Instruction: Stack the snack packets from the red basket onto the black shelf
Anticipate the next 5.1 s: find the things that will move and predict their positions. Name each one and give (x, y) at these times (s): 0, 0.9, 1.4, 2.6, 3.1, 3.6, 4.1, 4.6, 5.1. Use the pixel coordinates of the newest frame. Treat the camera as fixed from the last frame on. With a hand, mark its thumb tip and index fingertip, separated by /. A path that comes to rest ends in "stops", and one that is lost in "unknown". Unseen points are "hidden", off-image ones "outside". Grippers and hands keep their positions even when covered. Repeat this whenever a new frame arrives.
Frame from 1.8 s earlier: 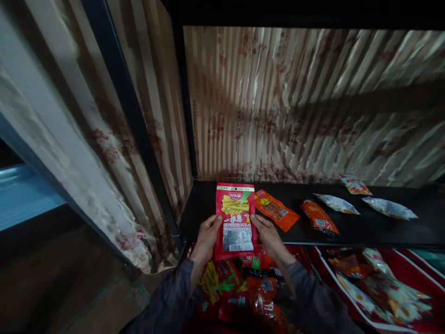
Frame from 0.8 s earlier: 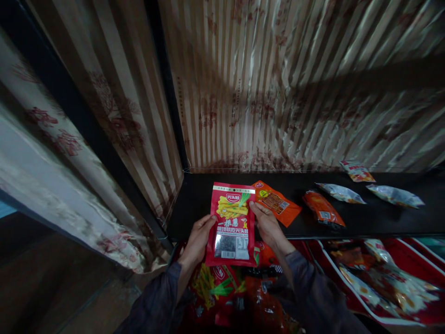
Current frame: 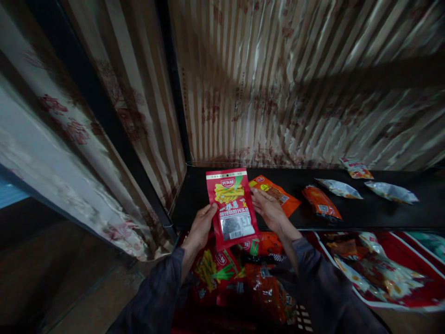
red snack packet with yellow sticks pictured: (232, 208) (230, 198) (230, 195) (245, 193) (234, 209) (230, 215) (230, 215) (235, 207) (232, 203)
left hand: (220, 203)/(223, 204) (224, 206)/(224, 206) (222, 204)/(224, 204) (235, 218)/(243, 211) (216, 201)/(217, 199) (216, 204)/(213, 198) (217, 204)/(214, 199) (223, 210)/(221, 209) (220, 209)/(218, 211)
right hand: (251, 190)/(249, 192) (253, 206)/(252, 206) (253, 210)/(254, 204) (246, 219)/(248, 207) (249, 234)/(247, 227) (247, 234)/(244, 229) (245, 201)/(245, 200) (247, 194)/(252, 193) (246, 193)/(249, 194)

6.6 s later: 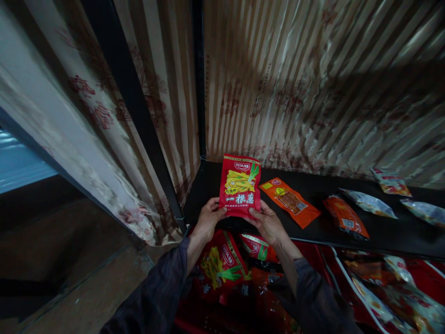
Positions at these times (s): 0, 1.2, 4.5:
red snack packet with yellow sticks pictured: (240, 187) (233, 185) (218, 168)
left hand: (231, 208)/(223, 202) (222, 201)/(218, 192) (211, 186)/(210, 177)
right hand: (249, 209)/(251, 201) (244, 201)/(246, 197) unknown

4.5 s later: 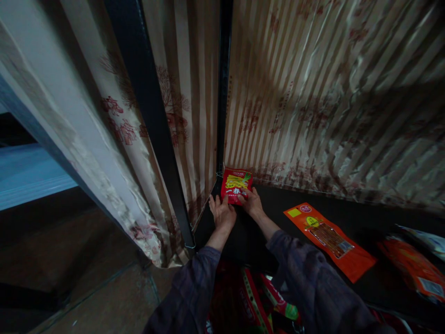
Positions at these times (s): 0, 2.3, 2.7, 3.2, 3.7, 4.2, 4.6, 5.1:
left hand: (227, 207)/(227, 196) (231, 208)/(234, 198) (230, 207)/(233, 199) (231, 208)/(233, 199) (229, 208)/(233, 198) (231, 208)/(235, 200) (233, 208)/(235, 199) (229, 207)/(231, 197)

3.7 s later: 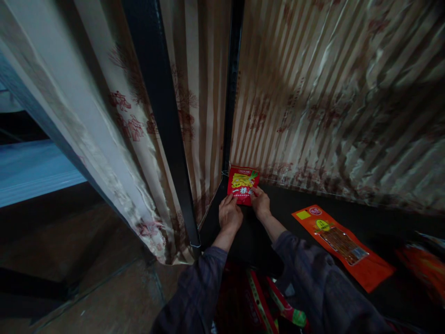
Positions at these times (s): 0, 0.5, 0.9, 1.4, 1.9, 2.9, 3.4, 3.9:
right hand: (251, 194)/(248, 188) (255, 194)/(253, 189) (256, 193)/(253, 188) (252, 193)/(249, 188) (246, 193)/(245, 186) (236, 194)/(235, 185) stops

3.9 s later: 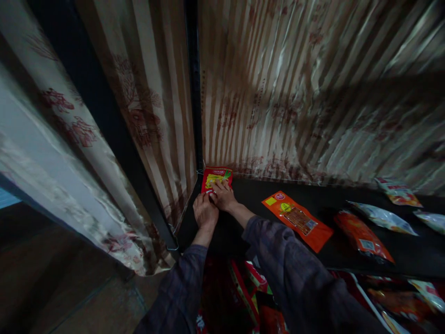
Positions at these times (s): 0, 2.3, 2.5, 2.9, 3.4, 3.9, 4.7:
red snack packet with yellow sticks pictured: (226, 295) (237, 304) (248, 312) (284, 310) (282, 296) (268, 278) (272, 266)
left hand: (209, 198)/(210, 193) (233, 310)/(227, 296) (247, 300)/(236, 287) (268, 291)/(262, 293) (269, 269)/(265, 280) (251, 242)/(254, 247) (248, 245)/(248, 243)
right hand: (211, 193)/(210, 182) outside/(286, 307) (300, 332)/(282, 309) (319, 308)/(299, 298) (308, 279)/(295, 269) (290, 265)/(281, 259) (303, 236)/(304, 241)

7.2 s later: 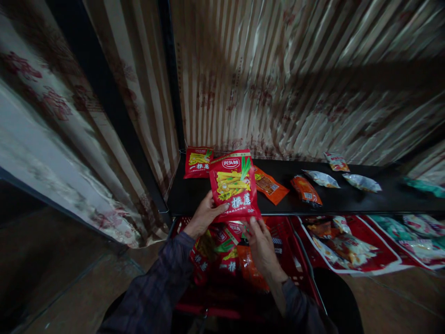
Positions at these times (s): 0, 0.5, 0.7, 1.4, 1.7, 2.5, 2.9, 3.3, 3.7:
red snack packet with yellow sticks pictured: (233, 186) (243, 192) (241, 194) (243, 192) (235, 193) (243, 212) (239, 211) (230, 204) (227, 204)
left hand: (232, 206)/(225, 191) (235, 211)/(233, 197) (234, 210)/(231, 196) (232, 204)/(228, 186) (239, 209)/(237, 192) (233, 206)/(238, 213) (226, 199)/(235, 201) (208, 186)/(218, 188) (206, 186)/(215, 188)
right hand: (251, 217)/(251, 214) (259, 203)/(258, 201) (258, 204)/(256, 201) (253, 204)/(249, 201) (234, 214)/(230, 202) (262, 177)/(265, 186) (256, 181)/(258, 187) (259, 202)/(246, 204) (255, 221)/(252, 218)

